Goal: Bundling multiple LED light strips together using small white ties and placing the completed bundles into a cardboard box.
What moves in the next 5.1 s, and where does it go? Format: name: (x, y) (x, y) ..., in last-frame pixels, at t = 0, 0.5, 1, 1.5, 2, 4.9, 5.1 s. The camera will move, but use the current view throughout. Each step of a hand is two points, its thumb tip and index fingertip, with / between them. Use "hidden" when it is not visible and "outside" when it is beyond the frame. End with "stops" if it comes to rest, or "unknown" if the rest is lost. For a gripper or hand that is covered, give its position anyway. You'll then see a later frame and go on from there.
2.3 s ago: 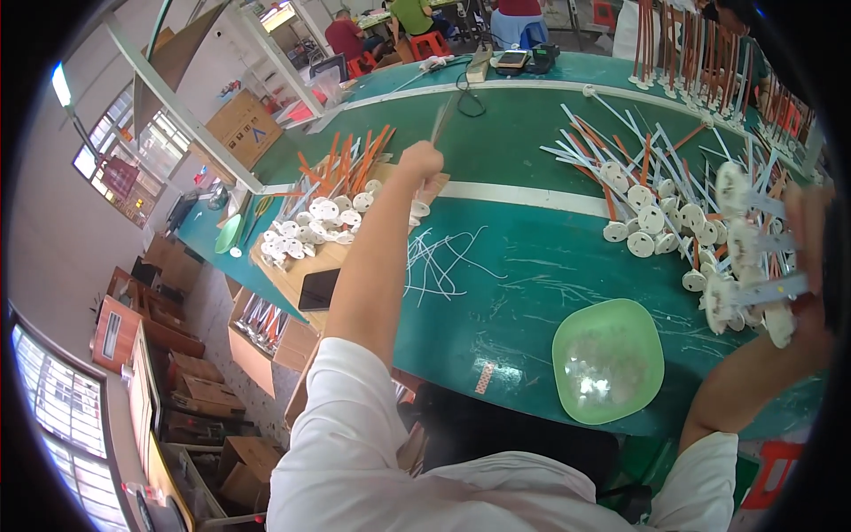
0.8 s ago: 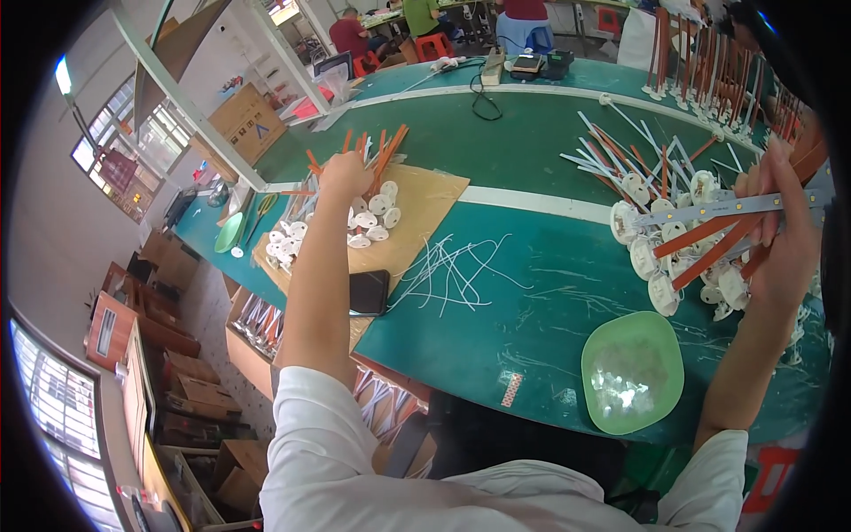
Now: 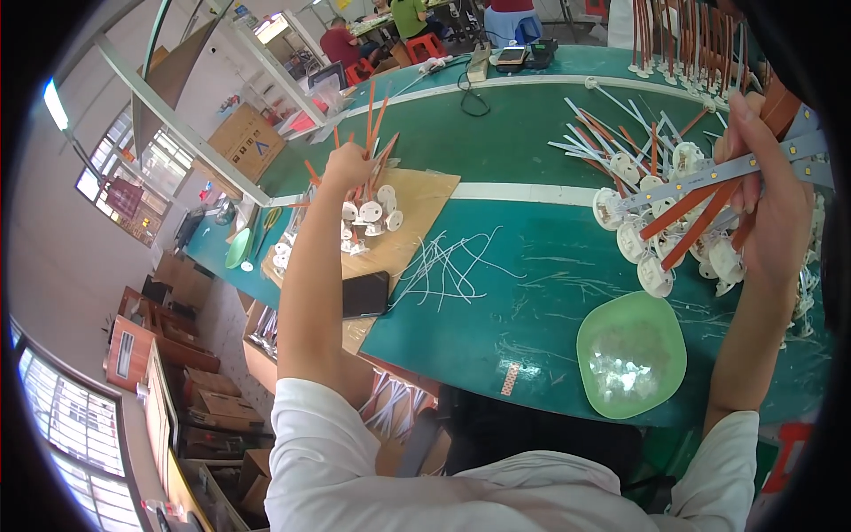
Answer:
bundle of LED strips: (738, 176) (751, 176) (748, 176) (744, 176) (739, 174) (560, 186) (561, 169)
loose orange LED strips: (368, 153) (360, 157) (356, 150) (363, 139) (335, 134) (320, 238) (320, 238)
left hand: (375, 165)/(367, 166) (370, 166)/(360, 174) (366, 155)/(358, 167) (374, 142)/(367, 143) (344, 127)/(345, 131) (439, 446)/(432, 428) (459, 388)/(447, 362)
right hand: (745, 107)/(731, 128) (746, 102)/(735, 127) (744, 106)/(735, 129) (736, 104)/(728, 124) (730, 109)/(721, 124) (516, 122)/(546, 151) (515, 152)/(543, 173)

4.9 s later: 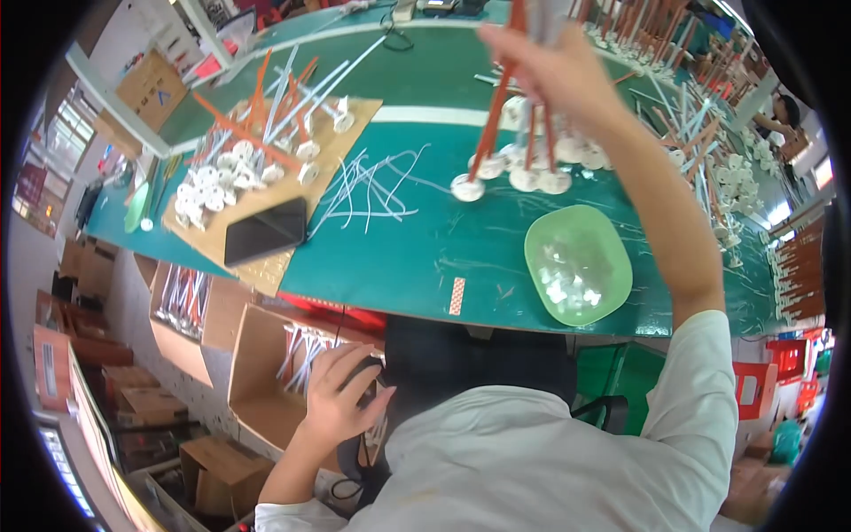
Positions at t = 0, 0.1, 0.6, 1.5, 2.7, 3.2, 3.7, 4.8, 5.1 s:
bundle of LED strips: (529, 86) (523, 78) (517, 82) (535, 74) (527, 29) (570, 52) (580, 80) (583, 91) (419, 112)
left hand: (388, 388)/(377, 367) (411, 309)/(397, 277) (542, 96)/(532, 68) outside/(562, 3) outside (610, 16)/outside (604, 130)/(589, 103) (597, 100)/(591, 93) (421, 64)/(445, 99)
right hand: (498, 20)/(515, 55) (481, 53)/(500, 82) (493, 67)/(506, 51) outside (573, 4)/outside outside/(532, 30) (560, 6)/(554, 37) outside/(581, 51) outside/(425, 18)

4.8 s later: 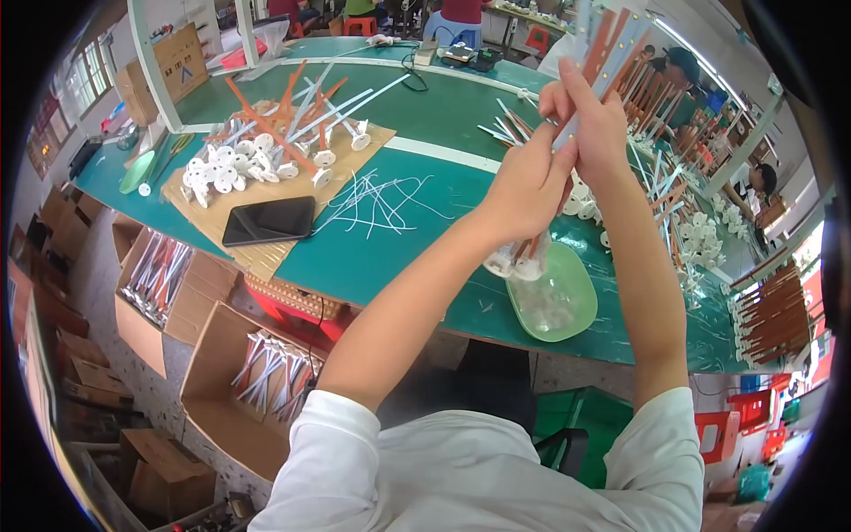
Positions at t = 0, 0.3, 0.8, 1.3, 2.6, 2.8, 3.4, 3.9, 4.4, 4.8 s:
bundle of LED strips: (564, 140) (445, 135) (237, 177) (224, 189) (485, 184) (524, 217) (518, 329) (478, 401) (460, 379) (460, 382)
small white tie: hidden hidden (407, 185) (424, 192) (519, 200) (527, 249) (516, 365) (475, 415) (483, 399) (466, 402)
left hand: (574, 146)/(570, 144) (458, 99)/(463, 130) (220, 173)/(251, 182) (199, 173)/(230, 174) (488, 193)/(500, 179) (526, 243)/(528, 217) (517, 359)/(522, 319) (480, 420)/(490, 389) (448, 377)/(474, 389) (453, 378)/(469, 399)
right hand: (561, 58)/(567, 108) (489, 46)/(463, 67) (426, 190)/(422, 185) (455, 211)/(452, 203) (532, 218)/(532, 185) (557, 269)/(552, 237) (546, 391)/(543, 371) (495, 413)/(490, 413) (472, 421)/(481, 416) (480, 405)/(482, 400)

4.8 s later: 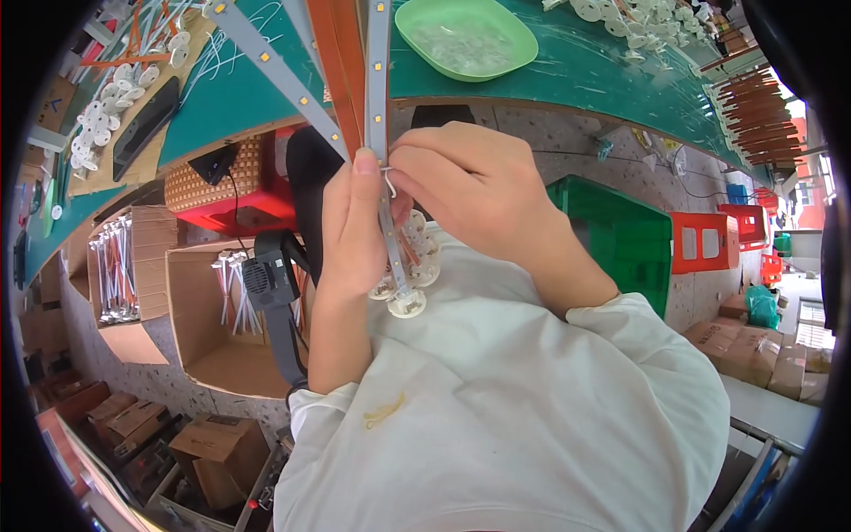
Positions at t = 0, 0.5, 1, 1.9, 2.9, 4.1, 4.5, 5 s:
bundle of LED strips: (370, 153) (385, 147) (367, 155) (404, 154) (403, 154) (386, 143) (106, 345) (279, 326)
small white tie: (387, 177) (395, 161) (385, 173) (419, 165) (413, 170) (335, 177) hidden hidden
left hand: (356, 149)/(397, 178) (383, 154)/(391, 170) (358, 146)/(385, 178) (405, 153)/(414, 174) (399, 144)/(412, 181) (374, 162)/(363, 142) (72, 319)/(68, 303) (286, 329)/(281, 325)
right hand: (413, 179)/(406, 164) (409, 158)/(396, 179) (403, 168)/(400, 141) (448, 157)/(439, 147) (435, 166)/(418, 157) (421, 138)/(379, 147) (243, 78)/(254, 21) (279, 93)/(275, 53)

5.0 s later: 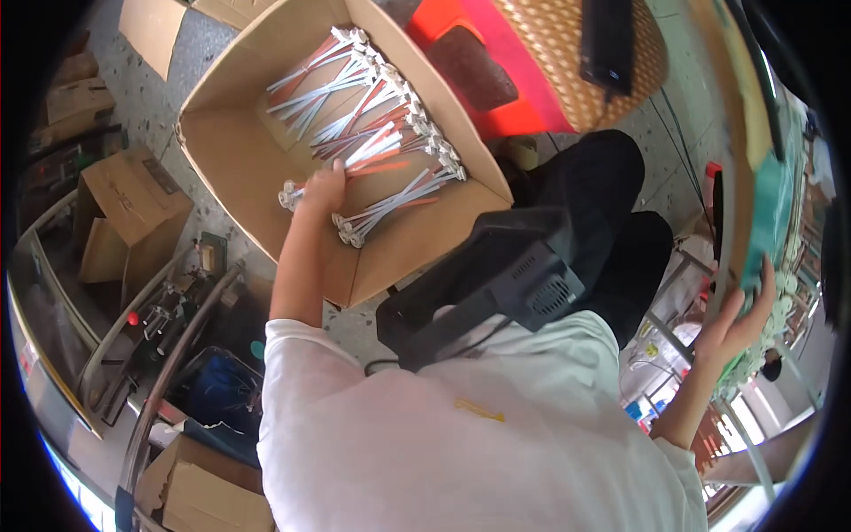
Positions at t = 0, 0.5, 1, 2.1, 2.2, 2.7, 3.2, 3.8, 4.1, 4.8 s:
bundle of LED strips: (339, 173) (360, 176) (358, 170) (367, 177) (366, 175) (371, 161) (371, 161) (371, 161) (371, 161) hidden
open cardboard box: (339, 153) (339, 153) (339, 153) (339, 153) (339, 153) (339, 153) (345, 139) (348, 134) (350, 126) (338, 124)
left hand: (339, 179)/(336, 168) (360, 175)/(357, 170) (358, 178)/(354, 166) (357, 180)/(352, 171) (356, 176)/(349, 166) (252, 189)/(216, 202) (287, 182)/(280, 190) (290, 171)/(284, 176) (284, 188)/(271, 193) unknown
right hand: (745, 284)/(770, 257) (753, 308)/(776, 281) (755, 307)/(776, 283) (757, 313)/(777, 289) (756, 311)/(777, 286) (748, 297)/(768, 264) (745, 281)/(766, 254) (739, 271)/(765, 250) (719, 298)/(753, 270) unknown

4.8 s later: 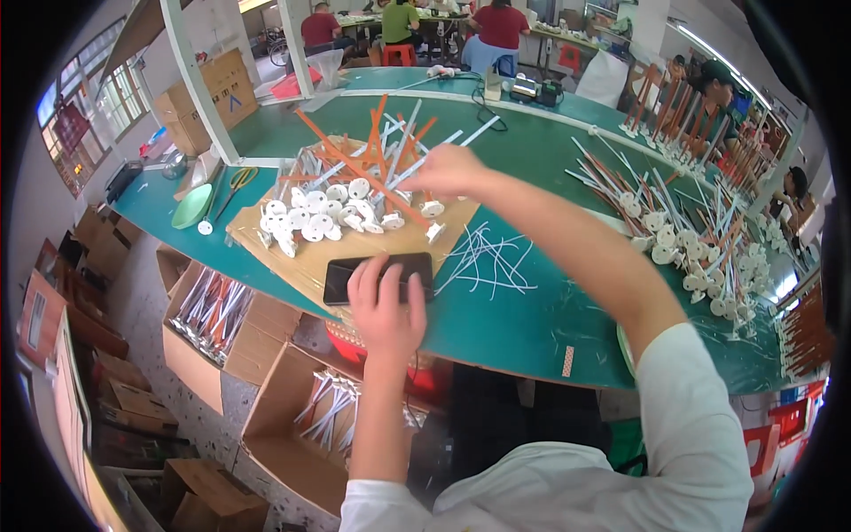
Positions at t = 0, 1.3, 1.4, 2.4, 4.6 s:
bunch of LED strips: (412, 166) (468, 116) (474, 117) (773, 269) hidden
loose orange LED strips: hidden hidden hidden (374, 168) (291, 141)
left hand: (405, 280)/(394, 270) (397, 275)/(386, 266) (397, 275)/(386, 267) (417, 168)/(383, 177) (310, 145)/(312, 152)
right hand: (404, 194)/(429, 188) (454, 94)/(449, 104) (463, 90)/(457, 100) (824, 230)/(811, 255) unknown

